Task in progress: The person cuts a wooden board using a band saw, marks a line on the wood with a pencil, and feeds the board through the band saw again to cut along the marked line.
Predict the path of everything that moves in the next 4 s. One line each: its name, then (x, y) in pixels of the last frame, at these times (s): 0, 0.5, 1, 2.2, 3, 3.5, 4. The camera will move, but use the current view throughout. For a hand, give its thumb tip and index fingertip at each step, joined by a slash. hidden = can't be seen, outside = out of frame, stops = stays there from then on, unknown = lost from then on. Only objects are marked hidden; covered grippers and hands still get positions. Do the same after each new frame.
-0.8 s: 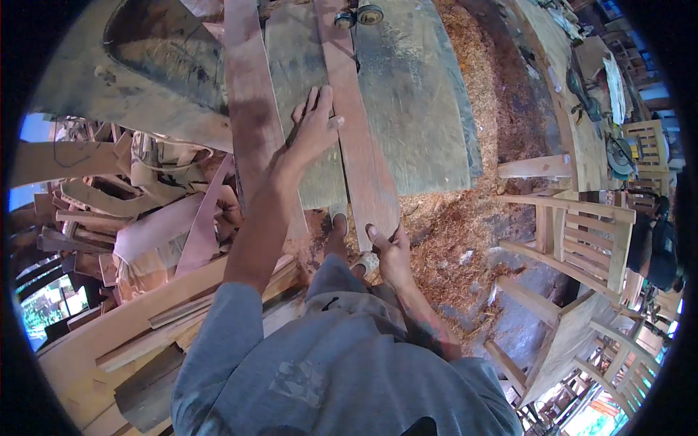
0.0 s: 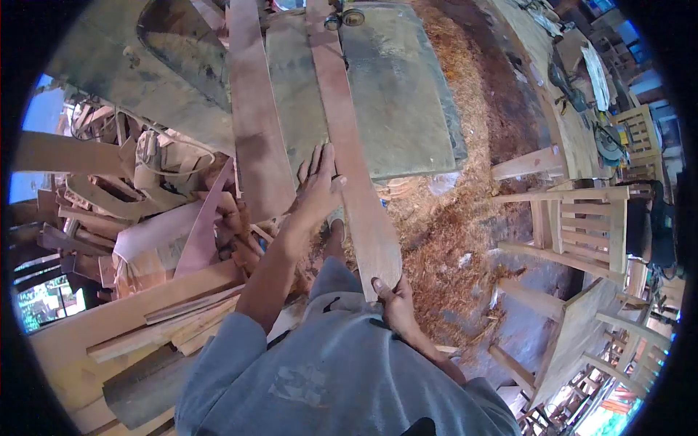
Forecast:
long reddish curved wooden board: (349, 153) (347, 134) (341, 114) (339, 96) (342, 94) (336, 82) (337, 80)
yellow pencil: hidden hidden hidden hidden (378, 177) (382, 179) (404, 181)
left hand: (340, 179)/(327, 145) (336, 146)/(324, 116) (332, 125)/(323, 96) (329, 97)/(318, 72) (327, 84)/(317, 62) (336, 121)/(320, 92) (332, 112)/(319, 83)
right hand: (378, 279)/(383, 267) (373, 244)/(378, 236) (369, 216)/(374, 209) (360, 181)/(361, 181) (360, 179)/(358, 183) (360, 179)/(360, 185) (375, 190)/(379, 202)

